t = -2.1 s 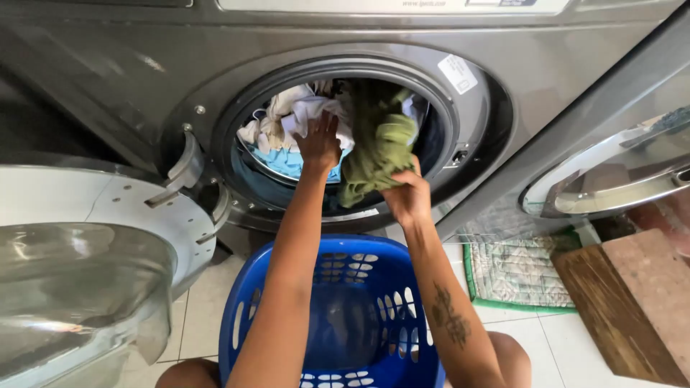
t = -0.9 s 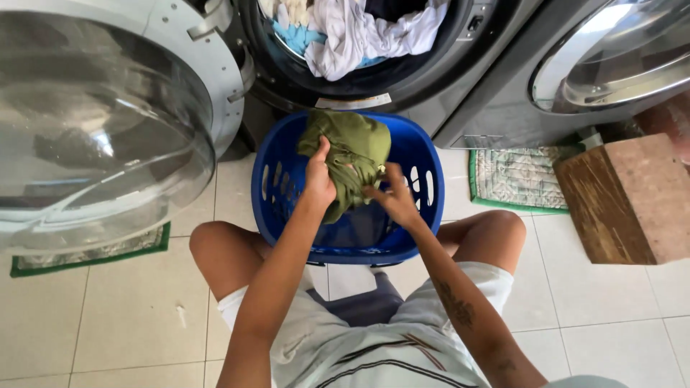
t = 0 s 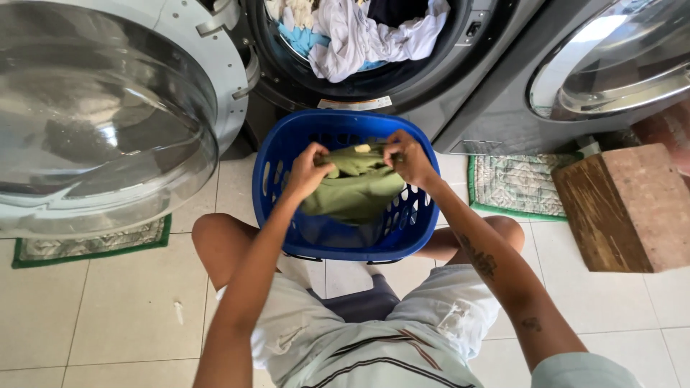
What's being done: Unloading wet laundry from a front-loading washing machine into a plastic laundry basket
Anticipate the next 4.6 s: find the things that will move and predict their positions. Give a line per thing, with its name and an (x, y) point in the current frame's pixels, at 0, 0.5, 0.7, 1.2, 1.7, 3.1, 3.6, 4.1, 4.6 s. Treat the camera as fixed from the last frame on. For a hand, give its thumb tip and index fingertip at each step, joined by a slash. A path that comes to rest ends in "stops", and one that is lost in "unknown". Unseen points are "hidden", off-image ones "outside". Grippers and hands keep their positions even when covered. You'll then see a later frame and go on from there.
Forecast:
olive green garment: (356, 183) (344, 173) (347, 168) (352, 177) (352, 139) (349, 204) stops
white garment: (361, 38) (361, 38) (361, 38) (361, 38) (361, 38) (356, 27) (363, 24) (351, 115) (361, 166)
left hand: (334, 168)/(330, 154) (301, 162)/(314, 153) (321, 154)/(346, 121) (324, 150)/(317, 140) (346, 188)/(311, 134) (350, 37)/(329, 55) (362, 52)/(352, 27) (316, 109)/(308, 84) (329, 140)/(303, 145)
right hand: (388, 164)/(389, 167) (390, 150)/(383, 143) (376, 167)/(378, 132) (401, 142)/(406, 133) (373, 173)/(377, 164) (363, 34)/(364, 31) (380, 37)/(397, 1) (398, 101)/(409, 97) (398, 117)/(387, 106)

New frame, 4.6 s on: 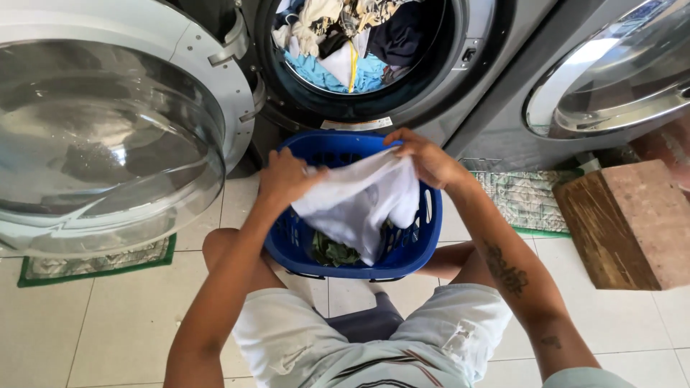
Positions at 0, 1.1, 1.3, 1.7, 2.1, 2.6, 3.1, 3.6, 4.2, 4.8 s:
white garment: (361, 199) (347, 216) (349, 198) (357, 158) (346, 176) (342, 186) (349, 192) (356, 198) (358, 222) (341, 210)
left hand: (329, 174)/(304, 177) (327, 190)/(316, 186) (387, 204)/(380, 174) (352, 203)/(334, 184) (322, 185)/(325, 179) (325, 202)/(319, 193) (352, 182)/(350, 171) (311, 195)/(301, 190) (298, 188)/(319, 205) (316, 215)/(310, 199)
right hand: (396, 152)/(386, 141) (388, 196)/(389, 183) (351, 209)/(364, 176) (386, 147)/(372, 147) (392, 186)/(396, 196) (382, 192)/(387, 191) (356, 209)/(370, 171) (415, 182)/(404, 174) (395, 230)/(386, 226) (376, 212)/(378, 203)

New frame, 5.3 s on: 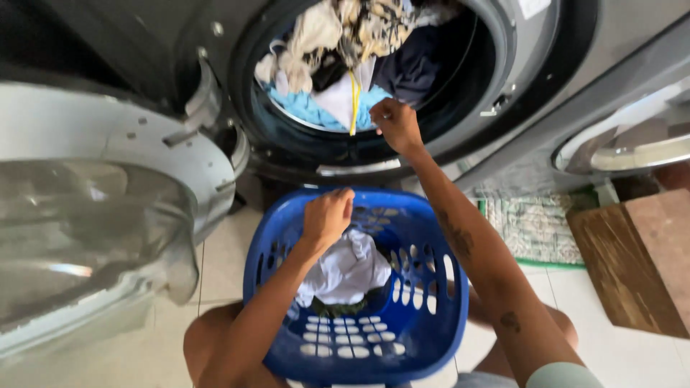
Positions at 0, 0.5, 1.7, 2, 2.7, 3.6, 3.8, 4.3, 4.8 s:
cream and black patterned garment: (377, 27) (381, 24) (390, 66) (408, 72) (410, 141) (365, 289) (369, 282) (382, 287) (367, 282)
left hand: (349, 202)/(348, 204) (346, 159)/(351, 161) (339, 104)/(333, 102) (345, 86)/(330, 59) (382, 143)/(380, 127) (361, 221)/(357, 222) (358, 243)/(353, 232) (404, 303)/(372, 247) (349, 257)/(348, 226)
right hand: (373, 115)/(369, 114) (379, 60)/(383, 38) (390, 44)/(396, 32) (455, 55)/(430, 53) (455, 102)/(415, 96) (371, 279)/(372, 238) (385, 254)/(384, 229) (379, 251)/(379, 232) (392, 234)/(390, 233)

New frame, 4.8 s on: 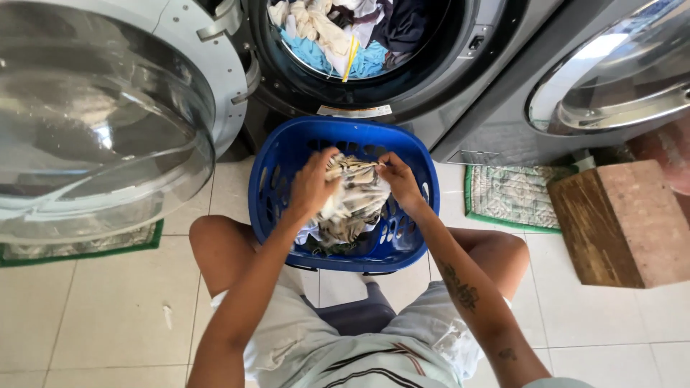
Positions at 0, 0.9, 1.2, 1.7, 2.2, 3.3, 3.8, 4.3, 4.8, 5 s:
cream and black patterned garment: (351, 196) (336, 184) (343, 184) (366, 166) (363, 188) (355, 185) (344, 206) stops
cream garment: (313, 22) (313, 22) (313, 22) (313, 22) (313, 22) (313, 22) (313, 22) (313, 22) (328, 2) (340, 2)
left hand: (338, 181)/(339, 151) (305, 149)/(284, 111) (270, 153)/(265, 152) (300, 146)/(299, 142) (331, 153)/(339, 130) (337, 158)/(341, 167) (307, 194)/(287, 186) (356, 120)/(363, 116) (339, 87)/(345, 89) (324, 48)/(331, 52)
right hand: (378, 167)/(377, 166) (382, 181)/(394, 166) (416, 161)/(414, 163) (449, 150)/(446, 123) (407, 168)/(402, 147) (387, 179)/(373, 193) (369, 193)/(383, 182) (351, 67)/(352, 67) (360, 18)/(371, 7) (374, 32)/(376, 17)

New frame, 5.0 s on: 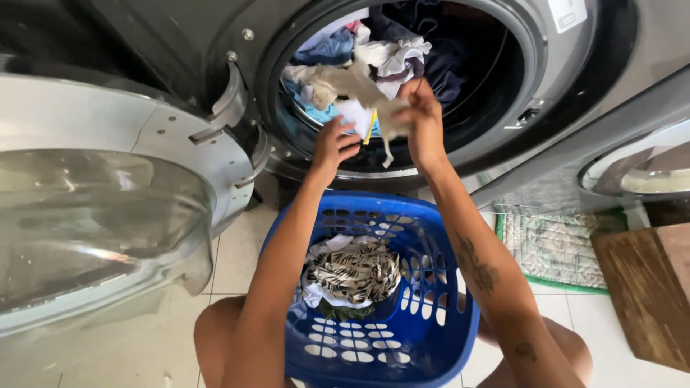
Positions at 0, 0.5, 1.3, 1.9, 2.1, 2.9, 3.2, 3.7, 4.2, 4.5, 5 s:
cream garment: (356, 88) (367, 133) (388, 234) (364, 285) (365, 291) (373, 290) (362, 324) (386, 289) (374, 256) (366, 279) (356, 267)
left hand: (336, 120)/(343, 118) (371, 147)/(375, 125) (382, 178)/(386, 170) (316, 248)/(316, 237) (338, 285)/(322, 285) (354, 257)/(351, 242) (405, 292)/(407, 285) (320, 257)/(324, 250) (325, 240)/(317, 243) (390, 259)/(373, 236) (340, 258)/(334, 230)
right hand: (397, 118)/(400, 99) (390, 115)/(371, 126) (407, 267)/(397, 239) (400, 291)/(404, 276) (388, 297)/(394, 283) (398, 305)/(409, 292) (390, 296)/(386, 262) (425, 287)/(429, 275) (453, 236)/(452, 232) (378, 285)/(372, 268) (375, 266)/(366, 264)

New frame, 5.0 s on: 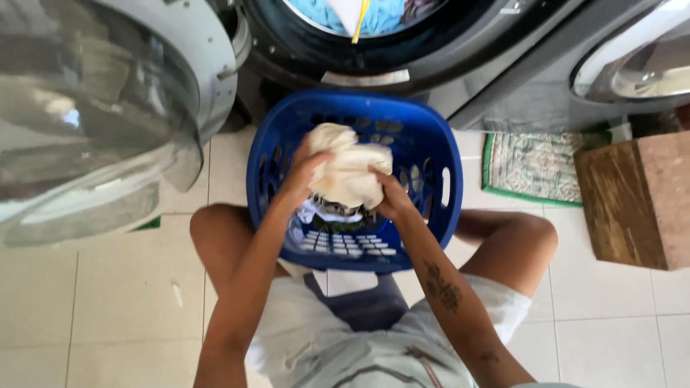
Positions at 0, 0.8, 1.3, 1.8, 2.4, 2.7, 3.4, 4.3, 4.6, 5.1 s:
cream garment: (348, 167) (332, 172) (333, 186) stops
small gray-blue garment: outside outside outside outside (355, 39) (361, 52) (389, 132) (370, 157) (371, 176) (348, 172)
left hand: (332, 155)/(325, 130) (343, 171)/(349, 159) (340, 168)/(347, 162) (350, 92)/(357, 84) (359, 39)/(337, 10) (338, 56)/(332, 42) (396, 183)/(406, 153) (410, 180)/(414, 163) (365, 152)/(362, 138) (327, 136)/(327, 127)
right hand: (367, 166)/(358, 167) (337, 21)/(338, 21) outside outside (353, 25)/(371, 13) (375, 41)/(388, 37) (365, 129)/(371, 125) (369, 167)/(366, 162) (362, 175)/(371, 174) (355, 196)/(357, 172)

